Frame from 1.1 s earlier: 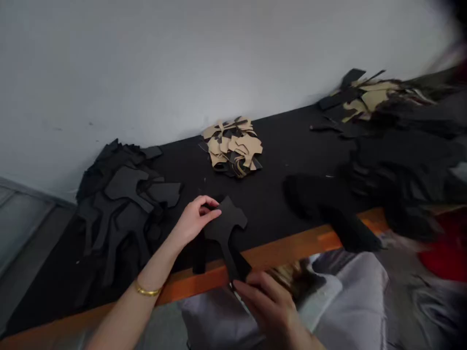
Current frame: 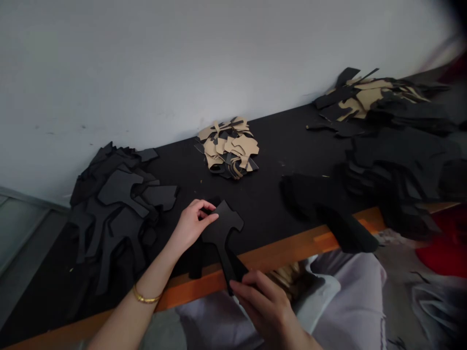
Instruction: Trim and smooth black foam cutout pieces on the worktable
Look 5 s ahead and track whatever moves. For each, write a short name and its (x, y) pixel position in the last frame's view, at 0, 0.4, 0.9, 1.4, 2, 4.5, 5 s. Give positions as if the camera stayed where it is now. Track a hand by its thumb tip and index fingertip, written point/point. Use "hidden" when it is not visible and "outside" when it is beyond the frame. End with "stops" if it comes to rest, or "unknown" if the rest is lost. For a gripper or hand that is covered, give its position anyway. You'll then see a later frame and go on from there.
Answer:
black foam cutout: (223, 225) (222, 227) (219, 229) (219, 229) (222, 226) hidden (105, 194)
left hand: (218, 214)/(215, 211) (217, 216)/(216, 213) (217, 217)/(216, 213) (218, 217)/(215, 213) (217, 217)/(216, 214) (156, 170)/(153, 161) (261, 147)/(257, 154)

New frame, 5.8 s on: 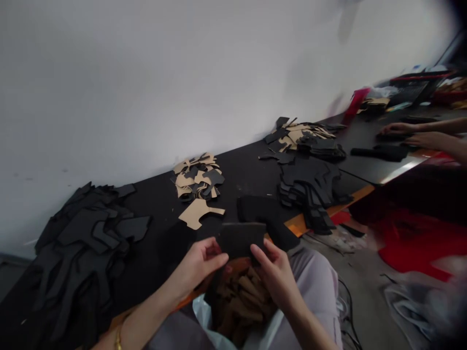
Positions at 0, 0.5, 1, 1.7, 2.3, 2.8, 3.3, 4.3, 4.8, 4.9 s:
black foam cutout: (241, 239) (226, 291) (230, 299) (241, 312) (222, 324) (199, 338) (160, 237) (175, 245) stops
left hand: (229, 254)/(228, 246) (240, 269)/(238, 271) (240, 281)/(239, 282) (244, 311)/(247, 301) (246, 323)/(249, 332) outside (156, 219)/(154, 214) (176, 228)/(174, 225) stops
right hand: (254, 245)/(246, 236) (251, 266)/(245, 267) (245, 281)/(247, 289) (247, 296)/(247, 304) (246, 276)/(249, 286) (255, 276)/(256, 280) unknown

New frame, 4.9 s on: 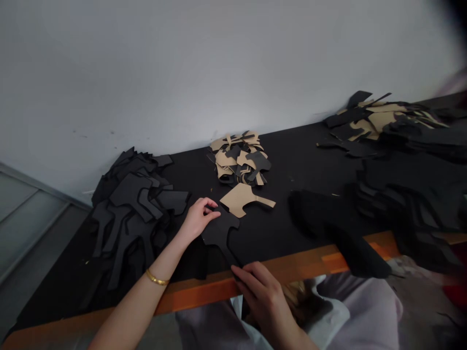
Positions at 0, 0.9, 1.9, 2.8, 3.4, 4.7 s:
black foam cutout: (219, 229) (219, 230) (218, 230) (225, 229) (222, 235) (140, 209)
black foam cutout: (239, 198) (239, 198) (239, 198) (239, 198) (239, 198) (258, 195)
left hand: (220, 213)/(216, 209) (222, 223)/(216, 210) (221, 222)/(214, 202) (230, 230)/(219, 208) (221, 221)/(218, 203) (239, 202)/(255, 201)
right hand: (241, 280)/(230, 268) (243, 275)/(234, 270) (250, 283)/(237, 278) (251, 284)/(236, 278) (250, 285)/(239, 288) (253, 289)/(240, 292)

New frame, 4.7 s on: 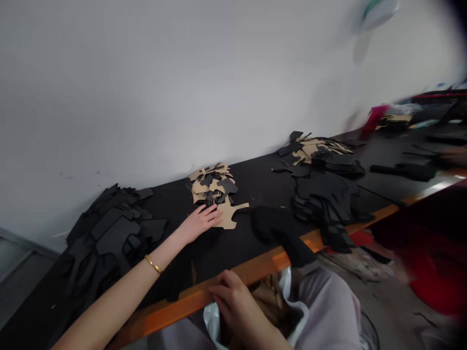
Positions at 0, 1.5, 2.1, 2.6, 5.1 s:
black foam cutout: (225, 215) (237, 329) (225, 337) (223, 337) (170, 230)
left hand: (208, 222)/(221, 220) (263, 313)/(256, 304) (261, 318)/(248, 306) (258, 324)/(247, 312) (168, 218)/(168, 213)
right hand: (217, 295)/(207, 300) (258, 302)/(257, 312) (254, 307)/(250, 315) (255, 313)/(250, 322) outside/(149, 314)

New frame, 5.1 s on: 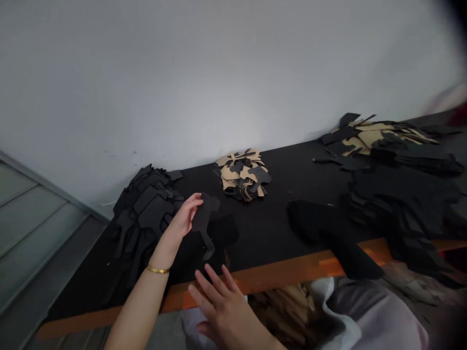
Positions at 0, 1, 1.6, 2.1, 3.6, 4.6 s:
black foam cutout: (204, 213) (225, 226) (222, 225) (227, 227) (230, 226) (230, 226)
left hand: (205, 201)/(203, 196) (225, 209)/(223, 209) (224, 207)/(222, 207) (227, 208)/(224, 208) (233, 216)/(226, 211) (232, 217)/(228, 210)
right hand: (196, 329)/(189, 290) (252, 265)/(239, 253) (247, 256)/(242, 255) (247, 255)/(243, 258) (243, 255)/(241, 265) (240, 263)/(239, 272)

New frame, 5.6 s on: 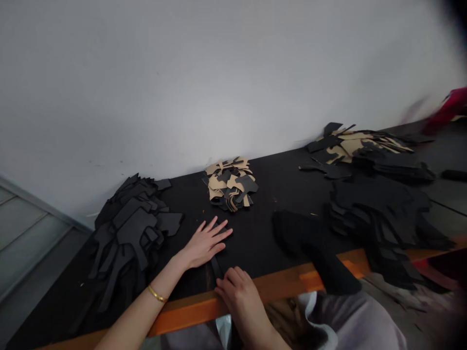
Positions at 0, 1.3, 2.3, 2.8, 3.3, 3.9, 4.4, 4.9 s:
black foam cutout: (210, 248) hidden (126, 225) stops
black foam cutout: hidden hidden (236, 184) (263, 190) (258, 251) (269, 290) (274, 289) (257, 257)
right hand: (216, 284)/(219, 289) (220, 289)/(220, 298) (318, 261)/(309, 238) (294, 268)/(293, 240) (271, 256)/(268, 245) (281, 268)/(277, 274) (304, 266)/(304, 279) unknown

